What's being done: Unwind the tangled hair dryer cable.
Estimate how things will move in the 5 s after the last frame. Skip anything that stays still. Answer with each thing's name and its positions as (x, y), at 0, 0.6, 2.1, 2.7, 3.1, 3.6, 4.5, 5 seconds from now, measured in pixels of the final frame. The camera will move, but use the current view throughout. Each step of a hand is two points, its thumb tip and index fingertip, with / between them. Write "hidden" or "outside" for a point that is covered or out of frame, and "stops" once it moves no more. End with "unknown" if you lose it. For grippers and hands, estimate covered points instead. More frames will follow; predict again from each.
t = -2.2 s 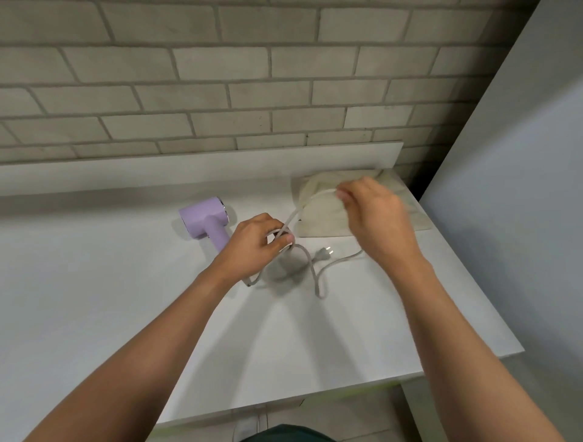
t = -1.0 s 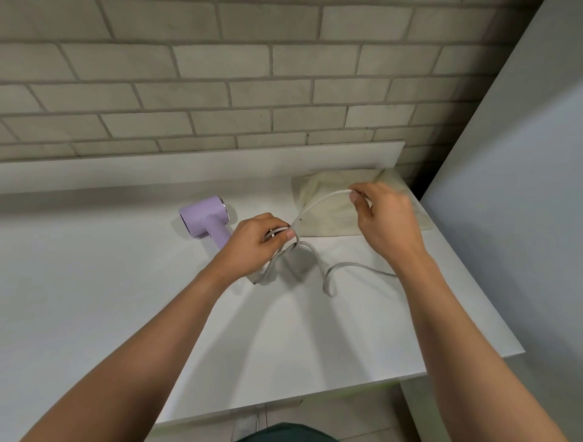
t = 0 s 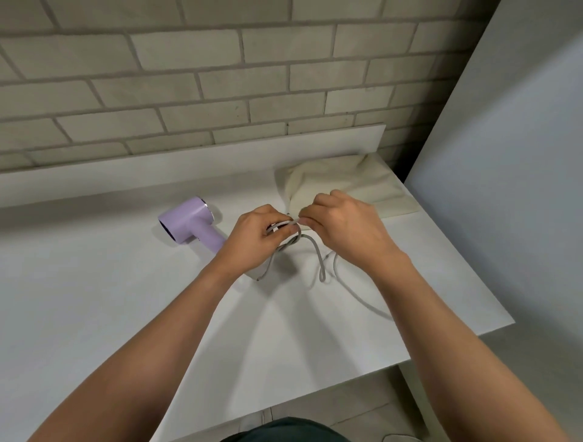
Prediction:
grey hair dryer cable with plug: (310, 242) (323, 252) (304, 252) (302, 249) (309, 253) (312, 248) (316, 239) (323, 244)
left hand: (295, 226)/(297, 228) (277, 207)/(282, 221) (273, 224)/(279, 213) (260, 217)/(262, 217) (290, 229)/(298, 220) (258, 196)/(266, 184) (247, 193)/(258, 183) (282, 195)/(286, 193)
right hand: (302, 216)/(307, 219) (361, 207)/(356, 210) (294, 249)/(289, 242) (290, 238)/(302, 234) (294, 231)/(287, 232) (299, 224)/(287, 222) (302, 209)/(298, 222) (299, 210)/(290, 217)

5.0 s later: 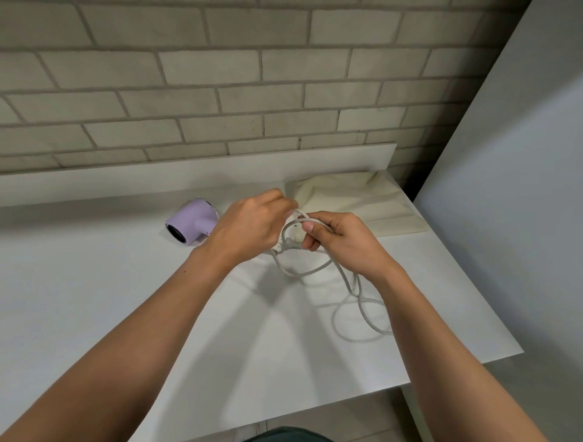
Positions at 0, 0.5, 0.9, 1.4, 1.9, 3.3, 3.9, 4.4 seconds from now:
grey hair dryer cable with plug: (328, 259) (319, 265) (315, 262) (313, 266) (309, 249) (307, 263) (298, 265) (294, 257)
left hand: (290, 209)/(294, 207) (262, 216)/(274, 190) (291, 206)/(295, 202) (260, 208)/(276, 177) (254, 183)/(262, 182) (295, 202)/(301, 199) (274, 223)/(284, 204) (277, 174)/(281, 182)
right hand: (306, 224)/(297, 230) (306, 231)/(310, 252) (308, 225)/(301, 229) (301, 230)/(300, 242) (317, 226)/(327, 243) (321, 218)/(327, 236) (316, 223)/(315, 237) (323, 226)/(333, 244)

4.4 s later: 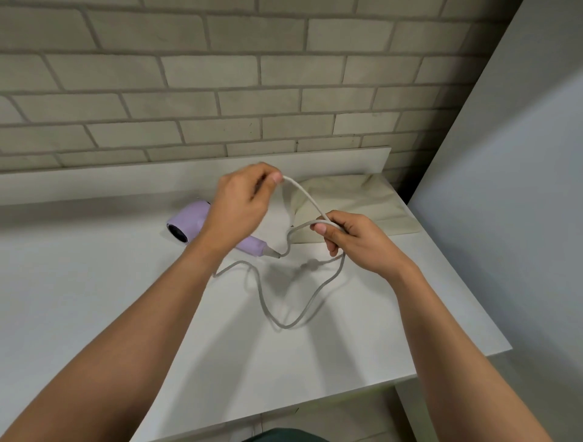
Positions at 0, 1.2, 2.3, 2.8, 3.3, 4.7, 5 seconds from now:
grey hair dryer cable with plug: (290, 252) (292, 258) (286, 270) (298, 268) (312, 257) (313, 260) (305, 262)
left hand: (274, 173)/(277, 180) (298, 214)/(301, 217) (258, 160)/(269, 167) (318, 189)/(324, 194) (267, 262)/(257, 273) (308, 142)/(316, 144) (285, 248)/(300, 249)
right hand: (318, 223)/(327, 240) (317, 229)/(317, 241) (347, 232)/(342, 232) (334, 195)/(323, 193) (468, 149)/(456, 153) (307, 237)/(306, 254) (337, 186)/(327, 199)

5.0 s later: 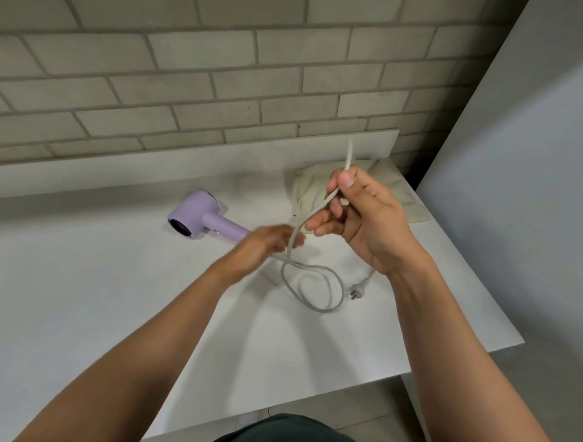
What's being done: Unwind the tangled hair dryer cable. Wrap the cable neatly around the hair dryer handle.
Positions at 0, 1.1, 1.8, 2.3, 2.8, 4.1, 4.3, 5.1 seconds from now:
purple hair dryer: (211, 220) (211, 220) (211, 220) (199, 212) (202, 211) (226, 190) (219, 177) (206, 216)
grey hair dryer cable with plug: (305, 260) (360, 248) (366, 243) (358, 235) (346, 236) (369, 242) (369, 221) (359, 225)
left hand: (286, 241)/(302, 242) (291, 269)/(291, 271) (285, 251)/(289, 247) (238, 241)/(246, 223) (254, 237)/(277, 215) (288, 212)/(321, 182) (279, 193)/(307, 159) (269, 227)/(305, 203)
right hand: (340, 176)/(329, 191) (435, 242)/(427, 247) (310, 260)/(307, 269) (304, 244)/(297, 245) (303, 239)/(302, 246) (332, 197)/(316, 186) (321, 211)/(307, 210) (312, 195)/(312, 196)

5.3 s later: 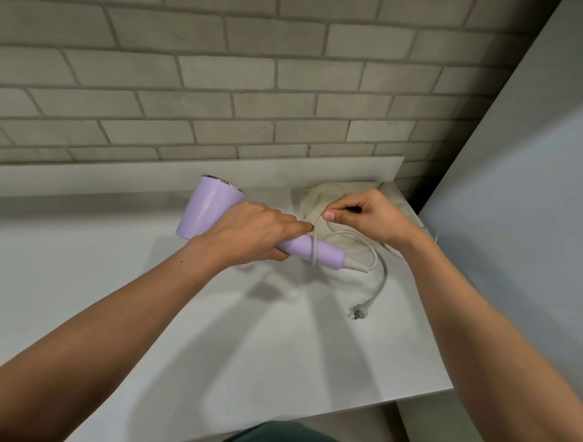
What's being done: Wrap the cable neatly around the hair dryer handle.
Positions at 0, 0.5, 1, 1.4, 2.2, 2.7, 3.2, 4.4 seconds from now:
purple hair dryer: (240, 224) (245, 216) (219, 219) (232, 227) (232, 227) (235, 225) (248, 225) (244, 200)
grey hair dryer cable with plug: (369, 246) (374, 259) (351, 241) (350, 254) (344, 265) (333, 244) (333, 248) (326, 244)
left hand: (281, 244)/(305, 229) (285, 232)/(328, 201) (269, 221)/(298, 196) (283, 238)/(310, 221) (286, 243)/(292, 230) (290, 260)/(291, 216) (245, 204)/(232, 199) (240, 181)/(209, 173)
right hand: (325, 217)/(324, 216) (344, 240)/(336, 240) (309, 266)/(293, 260) (320, 203)/(317, 200) (317, 242)/(313, 248) (304, 255)/(307, 244) (301, 271)/(313, 254) (323, 267)/(313, 268)

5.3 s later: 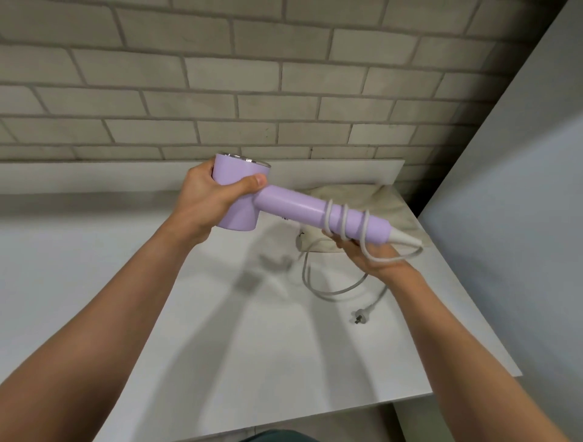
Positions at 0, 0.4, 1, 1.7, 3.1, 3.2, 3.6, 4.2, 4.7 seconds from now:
purple hair dryer: (273, 200) (262, 191) (279, 227) (285, 189) (278, 223) (280, 223) (279, 195) (255, 208) (279, 231)
grey hair dryer cable with plug: (346, 246) (333, 238) (344, 259) (360, 226) (340, 258) (342, 259) (349, 217) (309, 226) (330, 260)
left hand: (263, 178)/(247, 173) (257, 171)/(227, 168) (278, 210)/(257, 185) (275, 171)/(259, 164) (273, 206)/(255, 181) (274, 204)/(257, 183) (268, 178)/(251, 169) (258, 196)/(225, 179) (278, 217)/(262, 192)
right hand: (338, 255)/(341, 250) (317, 250)/(304, 243) (353, 193)/(347, 186) (328, 231)/(318, 224) (359, 182)/(354, 180) (355, 192)/(349, 188) (325, 230)/(320, 223) (320, 234)/(318, 237) (344, 189)/(337, 184)

